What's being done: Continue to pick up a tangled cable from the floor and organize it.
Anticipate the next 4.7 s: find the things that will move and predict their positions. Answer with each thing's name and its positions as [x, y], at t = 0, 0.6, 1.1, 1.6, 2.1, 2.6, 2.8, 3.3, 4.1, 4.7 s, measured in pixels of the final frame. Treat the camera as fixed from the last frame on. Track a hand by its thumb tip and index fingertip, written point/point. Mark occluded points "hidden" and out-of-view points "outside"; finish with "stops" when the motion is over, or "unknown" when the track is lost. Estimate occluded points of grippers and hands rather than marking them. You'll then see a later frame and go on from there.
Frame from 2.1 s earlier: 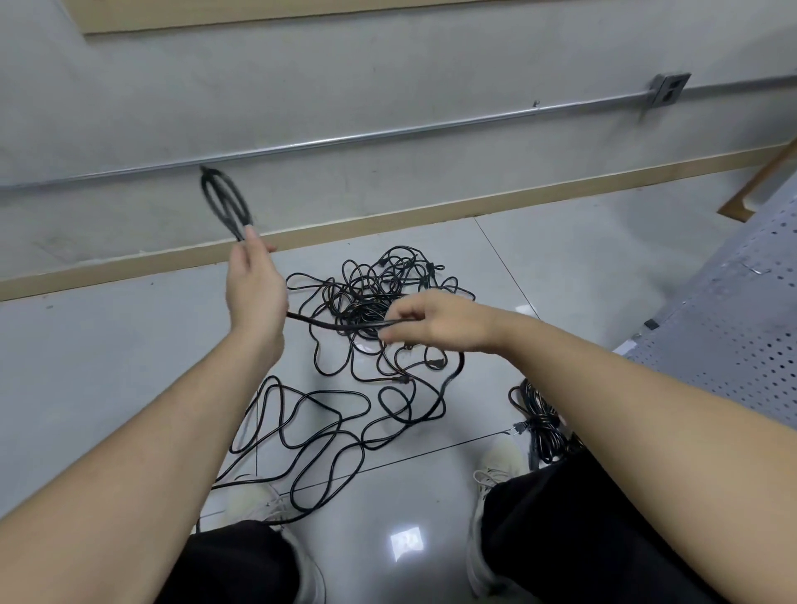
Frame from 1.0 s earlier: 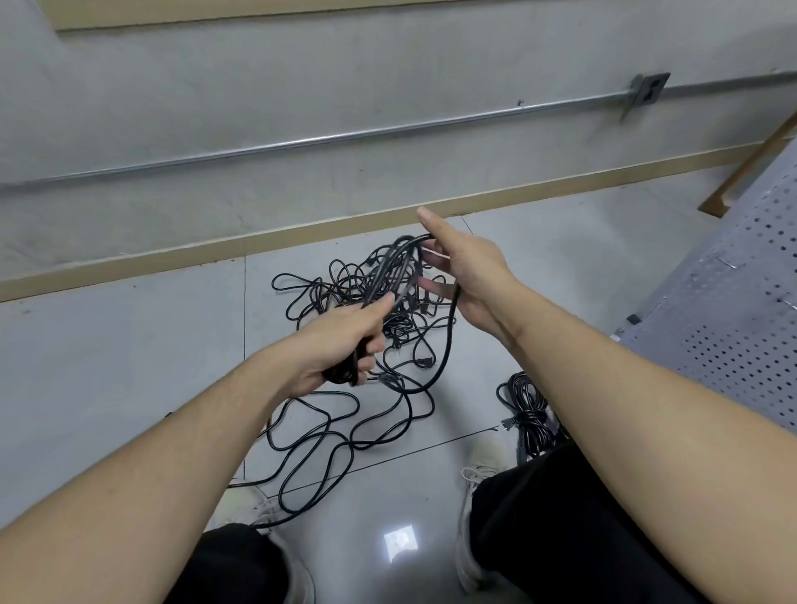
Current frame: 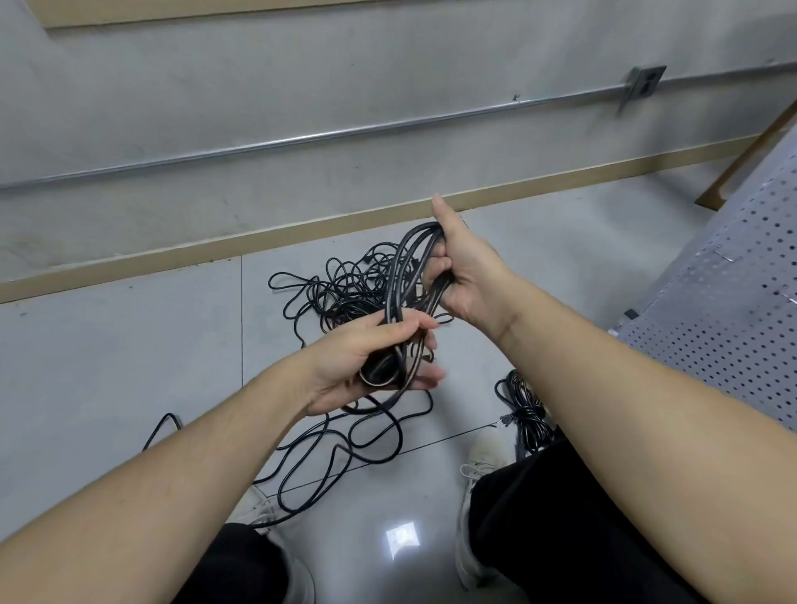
long black power cable: [396, 299] [326, 260] [282, 251] [252, 240] [320, 261] [347, 279] [348, 282] [357, 292] [380, 298] [348, 274]
left hand: [425, 326]/[437, 335] [349, 255]/[359, 249] [307, 235]/[317, 224] [275, 237]/[285, 224] [341, 260]/[339, 275] [368, 283]/[366, 301] [371, 296]/[351, 315] [389, 316]/[349, 332] [419, 333]/[387, 331] [393, 291]/[397, 267]
right hand: [432, 197]/[440, 232] [368, 336]/[355, 343] [317, 345]/[335, 348] [350, 326]/[356, 333] [350, 307]/[362, 313] [382, 272]/[406, 278] [393, 245]/[401, 257] [399, 221]/[413, 237] [409, 216]/[436, 229] [420, 238]/[386, 260]

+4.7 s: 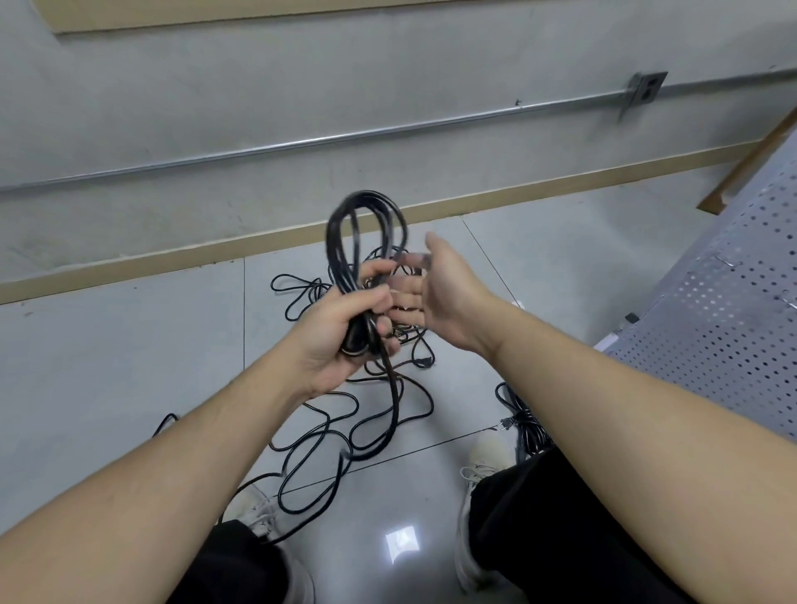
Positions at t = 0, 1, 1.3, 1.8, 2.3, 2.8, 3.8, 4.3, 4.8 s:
long black power cable: [350, 276] [268, 273] [340, 278] [352, 291] [380, 305] [382, 303] [305, 264] [289, 271] [345, 291]
left hand: [394, 294]/[399, 270] [302, 271]/[300, 274] [358, 251]/[383, 285] [381, 289]/[369, 311] [415, 314]/[398, 340] [428, 317]/[396, 341] [323, 244]/[330, 254] [323, 270]/[329, 283] [367, 271]/[379, 325]
right hand: [422, 241]/[387, 264] [365, 295]/[364, 317] [377, 261]/[376, 282] [390, 279]/[429, 287] [401, 243]/[441, 238] [401, 231]/[431, 238] [355, 367]/[348, 375] [368, 366]/[399, 360] [374, 286]/[393, 291]

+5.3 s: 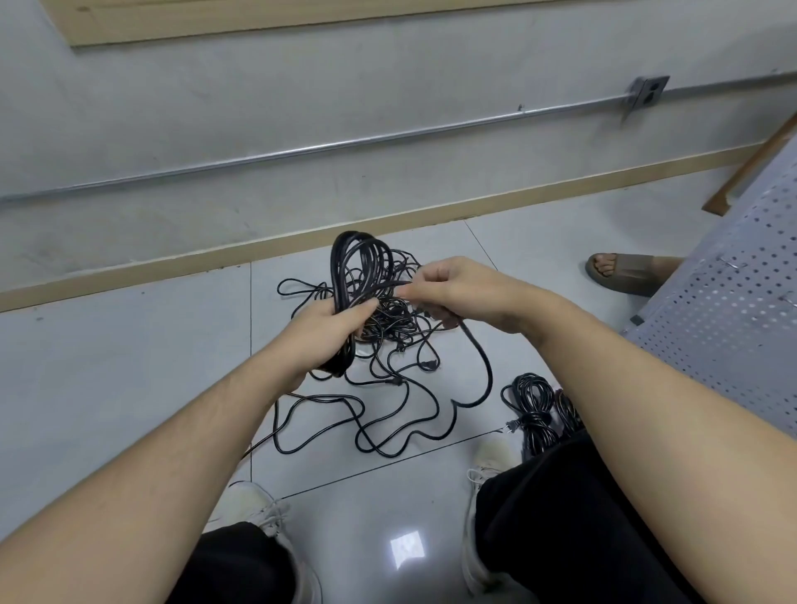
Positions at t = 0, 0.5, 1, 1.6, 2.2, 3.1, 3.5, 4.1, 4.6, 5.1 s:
long black power cable: [349, 296] [350, 297] [364, 304] [383, 304] [332, 275] [259, 263] [313, 283] [348, 288] [374, 299] [384, 304]
left hand: [374, 295]/[358, 330] [376, 294]/[353, 333] [400, 314]/[371, 345] [417, 330]/[409, 345] [366, 272]/[362, 279] [298, 257]/[301, 257] [344, 294]/[349, 298] [374, 296]/[373, 329] [406, 314]/[403, 352] [419, 335]/[397, 347]
right hand: [393, 292]/[423, 306] [399, 247]/[436, 262] [408, 233]/[412, 232] [420, 222]/[428, 221] [408, 247]/[374, 308] [373, 353]/[407, 352] [376, 285]/[371, 297] [372, 269]/[413, 284] [398, 222]/[403, 228] [404, 222]/[413, 223]

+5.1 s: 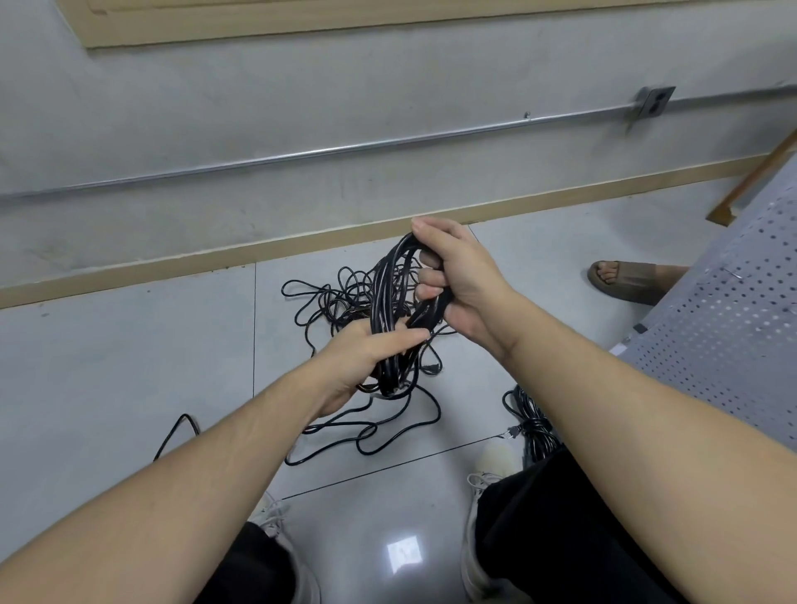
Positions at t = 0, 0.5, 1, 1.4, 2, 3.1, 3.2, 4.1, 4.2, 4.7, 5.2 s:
long black power cable: [391, 308] [403, 316] [329, 273] [283, 257] [283, 265] [382, 313] [381, 315] [338, 274] [328, 272] [290, 262] [320, 290]
left hand: [425, 338]/[403, 350] [439, 338]/[448, 339] [366, 263]/[373, 262] [320, 245]/[328, 243] [318, 270]/[324, 267] [406, 334]/[406, 363] [405, 333]/[403, 365] [372, 277]/[377, 303] [360, 271]/[367, 298] [329, 260]/[329, 278] [350, 295]/[350, 318]
right hand: [413, 227]/[420, 228] [425, 224]/[422, 229] [387, 387]/[350, 376] [362, 372]/[388, 366] [392, 330]/[440, 332] [432, 225]/[431, 246] [426, 222]/[423, 244] [403, 298]/[378, 293] [386, 328]/[374, 335] [350, 356]/[383, 380] [362, 355]/[382, 356]

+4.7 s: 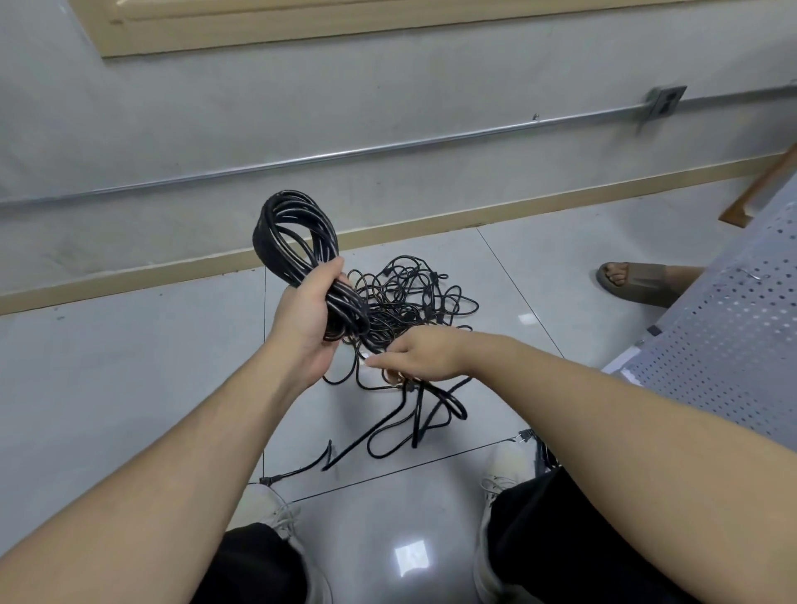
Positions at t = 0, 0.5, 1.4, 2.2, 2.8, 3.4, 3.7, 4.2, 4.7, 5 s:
long black power cable: [306, 265] [335, 293] [333, 299] [332, 302] [337, 310] [344, 294] [365, 308] [378, 312] [392, 304] [394, 310]
left hand: [345, 263]/[345, 281] [365, 298]/[364, 320] [367, 311]/[352, 335] [359, 312]/[349, 338] [373, 306]/[357, 340] [374, 304]/[362, 323] [389, 333]/[377, 358] [401, 335]/[386, 359] [416, 332]/[398, 355] [429, 327]/[416, 347]
right hand: [365, 358]/[398, 382] [377, 357]/[396, 359] [423, 319]/[407, 317] [433, 279]/[442, 292] [405, 316]/[400, 319] [390, 271]/[402, 284] [414, 245]/[396, 256] [411, 237]/[416, 248] [424, 224]/[422, 239] [424, 223]/[412, 244]

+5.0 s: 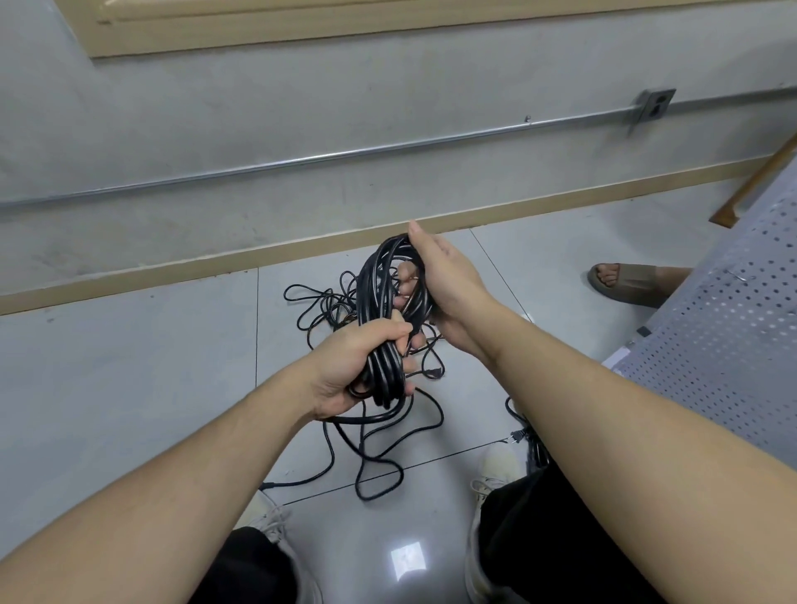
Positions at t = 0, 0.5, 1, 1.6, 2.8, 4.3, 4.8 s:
long black power cable: [380, 311] [286, 267] [270, 279] [372, 321] [389, 315] [334, 308] [381, 355]
left hand: [414, 328]/[400, 348] [321, 250]/[327, 265] [306, 284]/[302, 291] [401, 348]/[393, 352] [431, 336]/[419, 342] [356, 329]/[341, 292] [392, 308]/[393, 382]
right hand: [410, 225]/[398, 245] [358, 273]/[341, 335] [368, 315]/[376, 336] [385, 278]/[402, 291] [414, 222]/[410, 240] [396, 301]/[410, 305] [400, 317]/[418, 302]

